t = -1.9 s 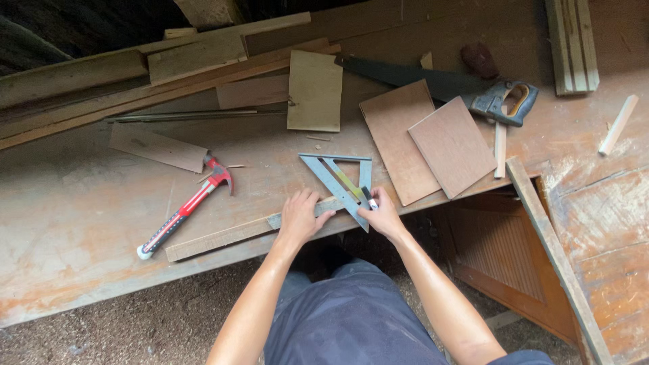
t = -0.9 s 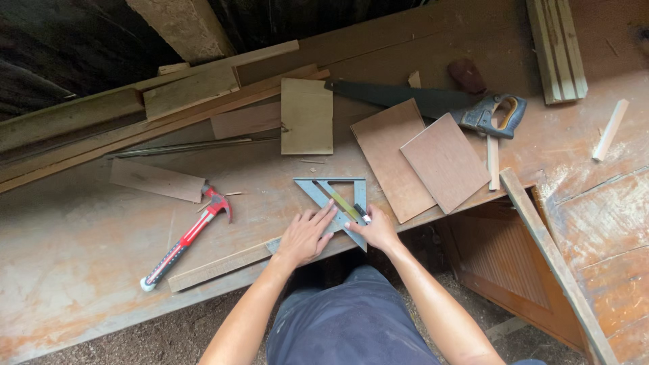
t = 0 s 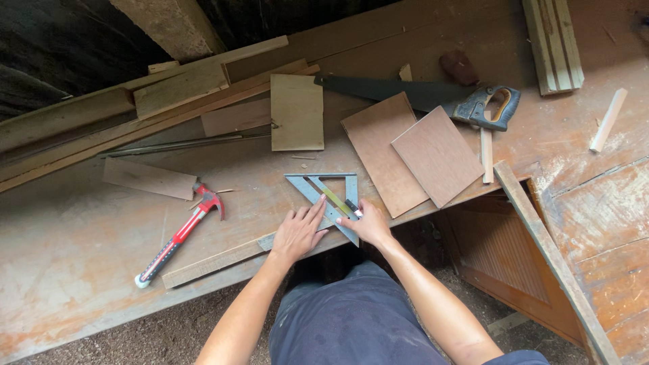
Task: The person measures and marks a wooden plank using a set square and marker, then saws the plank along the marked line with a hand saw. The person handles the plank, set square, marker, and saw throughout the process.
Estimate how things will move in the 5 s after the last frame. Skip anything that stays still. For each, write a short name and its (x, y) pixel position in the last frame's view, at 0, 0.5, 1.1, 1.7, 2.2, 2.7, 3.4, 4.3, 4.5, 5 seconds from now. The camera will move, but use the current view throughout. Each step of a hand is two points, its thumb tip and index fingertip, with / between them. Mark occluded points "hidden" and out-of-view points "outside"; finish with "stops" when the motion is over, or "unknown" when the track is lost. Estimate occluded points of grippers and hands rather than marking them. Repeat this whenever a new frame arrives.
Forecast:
white marker pen: (358, 212) (357, 211) (359, 208) (369, 201) (363, 194) (371, 202) (338, 203) (334, 209) (358, 206) (363, 201)
black marker cap: (351, 205) (350, 205) (349, 203) (354, 197) (347, 195) (390, 195) stops
short grey angle-cut wood piece: (294, 234) (286, 231) (257, 209) (257, 209) (257, 209) (257, 209) (257, 209) (257, 209) (257, 209) (251, 209)
left hand: (325, 233)/(321, 201) (314, 229)/(307, 211) (344, 231)/(320, 186) (346, 233)/(318, 188) (347, 236)/(319, 189) (347, 235)/(318, 188) (346, 234)/(317, 188) (345, 232)/(315, 188) (344, 235)/(314, 188) (279, 210)/(259, 189)
right hand: (338, 222)/(357, 208) (337, 220)/(357, 209) (340, 218)/(358, 210) (360, 192)/(365, 195) (359, 190)/(356, 190) (365, 197)/(374, 177) (344, 192)/(346, 187) (337, 202)/(338, 201) (364, 188)/(361, 187) (344, 202)/(352, 204)

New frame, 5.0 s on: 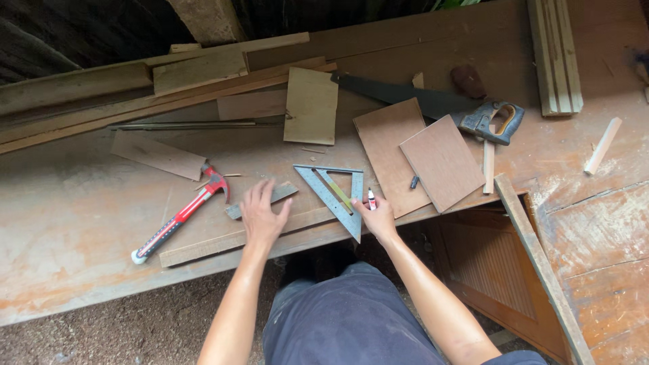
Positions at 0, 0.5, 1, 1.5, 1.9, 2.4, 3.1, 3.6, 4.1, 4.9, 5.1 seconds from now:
grey metal triangular set square: (338, 194) (352, 190) (349, 190) (345, 190) (343, 189) (347, 193) (349, 195) (350, 193) (351, 193) (351, 188) (345, 187)
white marker pen: (372, 203) (382, 205) (377, 204) (373, 204) (368, 204) (373, 209) (375, 210) (375, 210) (369, 205) (348, 207) (349, 206)
short grey angle-cut wood piece: (263, 200) (298, 217) (302, 219) (304, 218) (303, 219) (303, 218) (302, 214) stops
long narrow wooden plank: (251, 235) (251, 235) (251, 235) (251, 235) (251, 235) (251, 235) (257, 228) (257, 228) (258, 222) stops
left hand: (291, 202)/(274, 180) (312, 222)/(309, 204) (320, 225)/(315, 205) (321, 224)/(317, 205) (320, 224)/(317, 206) (319, 224)/(315, 205) (320, 220)/(315, 202) stops
right hand: (354, 202)/(361, 205) (362, 200)/(369, 203) (359, 200)/(365, 203) (357, 199)/(363, 199) (350, 206)/(363, 201) (354, 211)/(366, 207) (356, 213)/(367, 205) (355, 210)/(366, 203) (360, 207)/(367, 205) (344, 212)/(346, 192) (346, 212)/(343, 191)

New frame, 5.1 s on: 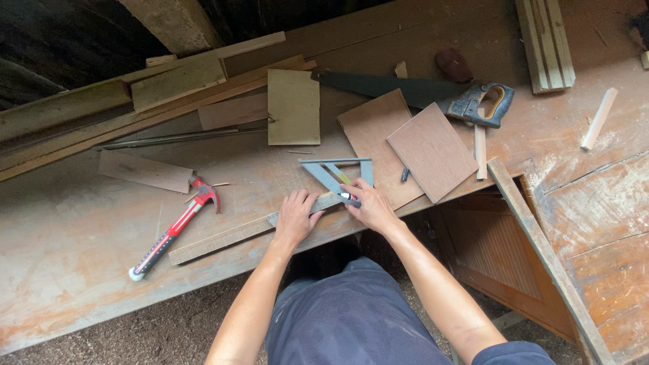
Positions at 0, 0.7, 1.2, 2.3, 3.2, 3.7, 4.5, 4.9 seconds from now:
white marker pen: (350, 200) (351, 197) (346, 201) (362, 185) (357, 200) (348, 207) stops
short grey angle-cut wood piece: (304, 210) (303, 209) (304, 209) (303, 206) (303, 204) (303, 205) (305, 200) (272, 182)
left hand: (322, 214)/(317, 195) (321, 212)/(316, 194) (321, 212)/(321, 186) (319, 205)/(334, 185) (319, 204)/(334, 183) (320, 204)/(333, 181) (324, 205)/(321, 187) (300, 189)/(290, 163)
right hand: (347, 206)/(342, 186) (345, 203)/(341, 184) (346, 206)/(341, 185) (361, 181)/(353, 177) (347, 193)/(354, 188) (341, 198)/(341, 177) stops

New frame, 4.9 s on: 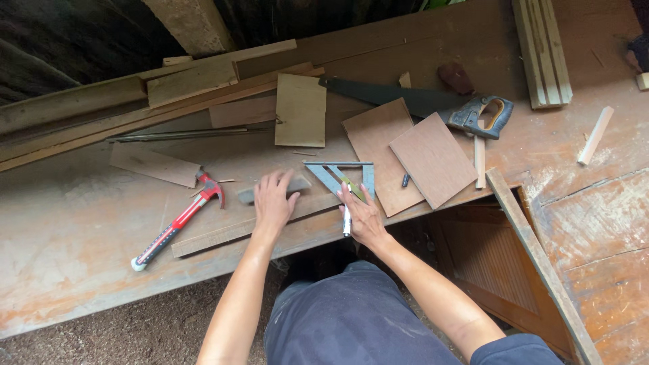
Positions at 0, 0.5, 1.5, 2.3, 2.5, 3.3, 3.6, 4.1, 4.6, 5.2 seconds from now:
white marker pen: (347, 216) (347, 222) (305, 207) (318, 204) (318, 204) (293, 192) (316, 204) (318, 203) (285, 188) (290, 204)
left hand: (300, 197)/(292, 172) (342, 233)/(352, 212) (300, 208)/(293, 206) (314, 203)/(309, 203) (313, 203)/(310, 203) (287, 191)/(285, 191) (311, 201)/(308, 202) (314, 202)/(310, 202) (276, 187)/(274, 188) (276, 200)/(278, 202)
right hand: (341, 207)/(345, 182) (341, 211)/(345, 183) (358, 211)/(348, 178) (357, 208)/(345, 178) (358, 208)/(346, 179) (360, 210)/(346, 181) (358, 210)/(345, 180) (356, 210)/(344, 181) (358, 209)/(344, 181) (390, 180)/(402, 166)

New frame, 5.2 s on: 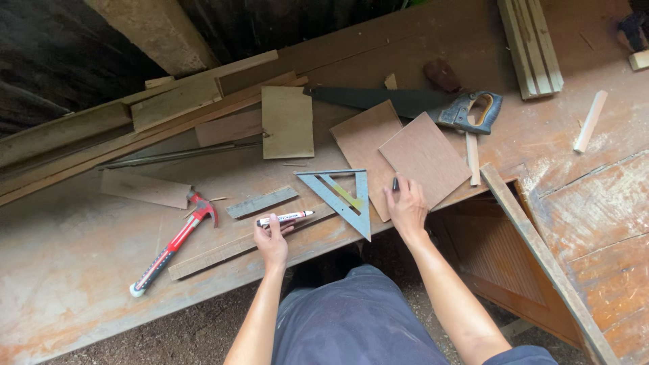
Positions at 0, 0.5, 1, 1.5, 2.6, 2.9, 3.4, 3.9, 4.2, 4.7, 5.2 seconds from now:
grey metal triangular set square: (342, 196) (342, 196) (342, 196) (342, 196) (356, 183) stops
white marker pen: (285, 218) (292, 216) (289, 217) (287, 225) (331, 96) stops
black marker cap: (396, 185) (341, 212) (321, 213) (315, 226) (340, 73) stops
short grey angle-cut wood piece: (263, 202) (263, 202) (263, 202) (263, 202) (263, 202) (268, 209) (290, 233) (298, 227) (305, 225) (313, 215) (312, 212)
long narrow wooden plank: (257, 241) (257, 241) (257, 241) (257, 241) (257, 241) (257, 241) (248, 251) (256, 246) (263, 242) (274, 232) (273, 232)
left hand: (272, 214)/(274, 215) (276, 212)/(280, 213) (277, 214)/(282, 216) (276, 219)/(287, 223) (289, 227)/(278, 211) (280, 217)/(263, 199) (295, 241)/(288, 223) stops
right hand: (385, 189)/(396, 174) (341, 219)/(337, 207) (326, 218)/(326, 211) (317, 228)/(315, 235) (365, 211)/(368, 180) (371, 208)/(368, 179) (343, 219)/(338, 203) (343, 223)/(338, 205) (345, 221)/(339, 206) (343, 218)/(337, 202) (340, 211)/(336, 196)

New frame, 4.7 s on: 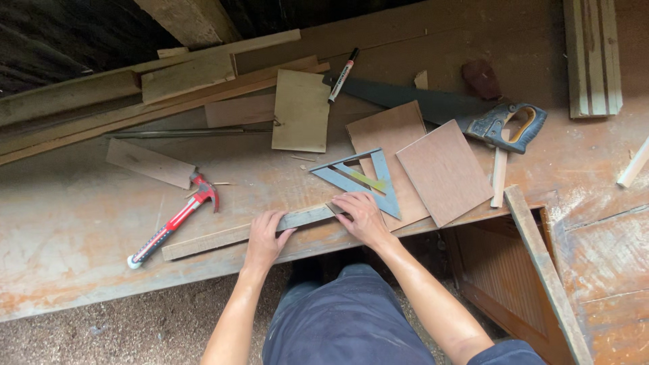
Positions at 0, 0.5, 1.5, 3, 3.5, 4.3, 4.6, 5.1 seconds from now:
white marker pen: (341, 80) (341, 80) (325, 126) (348, 216) (348, 218) (350, 214) (351, 220) (354, 219)
black marker cap: (354, 54) (354, 54) (332, 105) (345, 208) stops
short grey angle-cut wood piece: (301, 218) (300, 214) (284, 219) (264, 251) (270, 254) (277, 239) (281, 238) (283, 237)
long narrow wooden plank: (258, 230) (259, 227) (243, 231) (225, 259) (231, 261) (235, 248) (239, 247) (242, 245)
left hand: (292, 231)/(283, 212) (290, 233)/(284, 213) (292, 238)/(285, 215) (277, 245)/(270, 225) (279, 246)/(272, 226) (284, 239)/(278, 219) (287, 238)/(280, 217) (282, 240)/(278, 220)
right hand: (339, 218)/(334, 201) (337, 210)/(334, 194) (330, 151)/(322, 141) (351, 207)/(346, 202) (351, 210)/(347, 205) (350, 209)/(347, 204) (346, 214)/(345, 208) (348, 214)/(349, 205)

